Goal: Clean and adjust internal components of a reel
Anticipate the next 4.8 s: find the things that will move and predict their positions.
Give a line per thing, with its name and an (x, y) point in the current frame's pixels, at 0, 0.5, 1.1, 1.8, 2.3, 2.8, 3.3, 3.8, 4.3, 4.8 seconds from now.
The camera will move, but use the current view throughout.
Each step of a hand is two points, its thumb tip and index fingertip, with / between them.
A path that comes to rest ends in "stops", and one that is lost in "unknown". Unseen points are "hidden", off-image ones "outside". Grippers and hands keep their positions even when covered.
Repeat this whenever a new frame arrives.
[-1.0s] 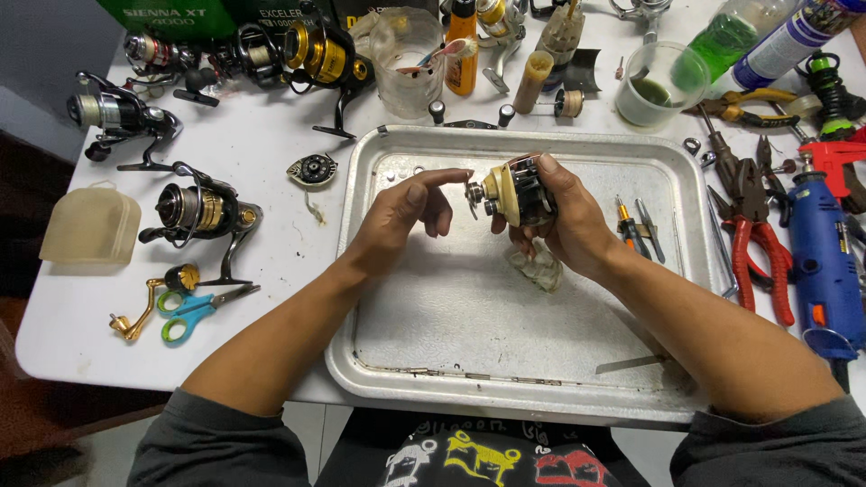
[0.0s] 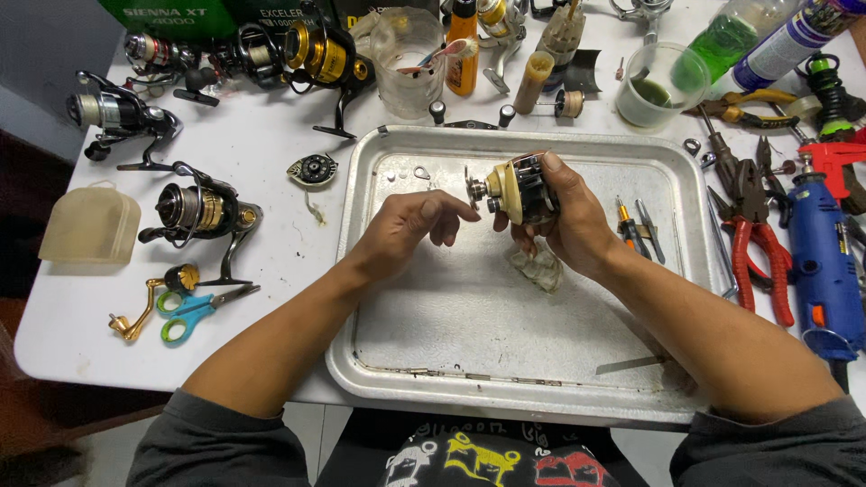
cream and black baitcasting reel: (521, 191) (522, 189) (525, 188) (526, 188) (528, 187) (528, 187) (529, 186) (506, 206) (483, 204) (425, 217)
metal star drag wheel: (474, 189) (475, 188) (477, 186) (475, 187) (476, 185) (477, 187) (455, 177) (460, 166) stops
left hand: (436, 197)/(475, 206) (434, 199)/(474, 209) (425, 185)/(471, 190) (407, 188)/(476, 187) (419, 183)/(475, 184) (414, 186)/(472, 188) (418, 176)/(458, 230) (483, 256)/(482, 169) (455, 211)/(463, 166) (412, 164)/(454, 190)
right hand: (550, 156)/(503, 172) (553, 154)/(504, 168) (558, 149)/(505, 172) (559, 151)/(505, 172) (560, 149)/(503, 180) (561, 149)/(506, 171) (566, 146)/(510, 161) (539, 166)/(487, 202) (526, 177)/(466, 196) (478, 204)/(482, 174)

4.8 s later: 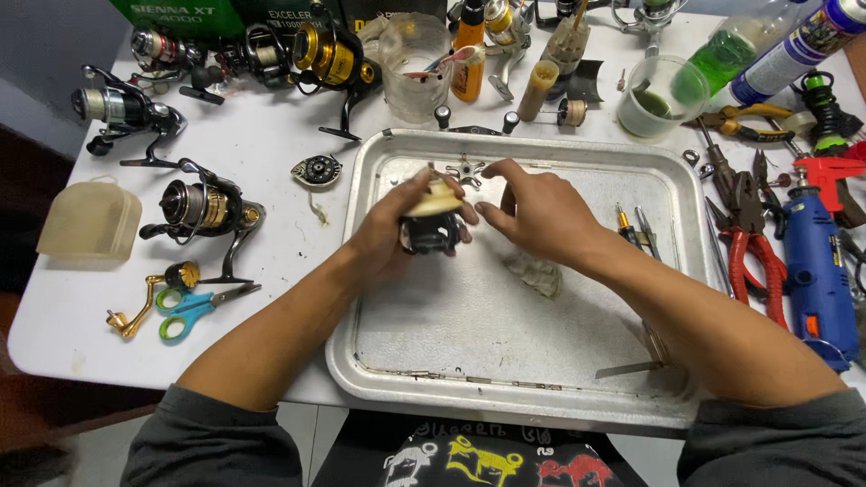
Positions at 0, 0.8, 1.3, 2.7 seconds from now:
cream and black baitcasting reel: (433, 219) (436, 301) (435, 307) (477, 175)
metal star drag wheel: (465, 173) (343, 153) (304, 167) (333, 165)
left hand: (422, 166)/(462, 193) (468, 299)/(469, 307) (469, 318)/(459, 316) (490, 186)/(479, 141)
right hand: (484, 208)/(488, 178) (371, 157)/(361, 136) (327, 165)/(319, 152) (523, 203)/(534, 159)

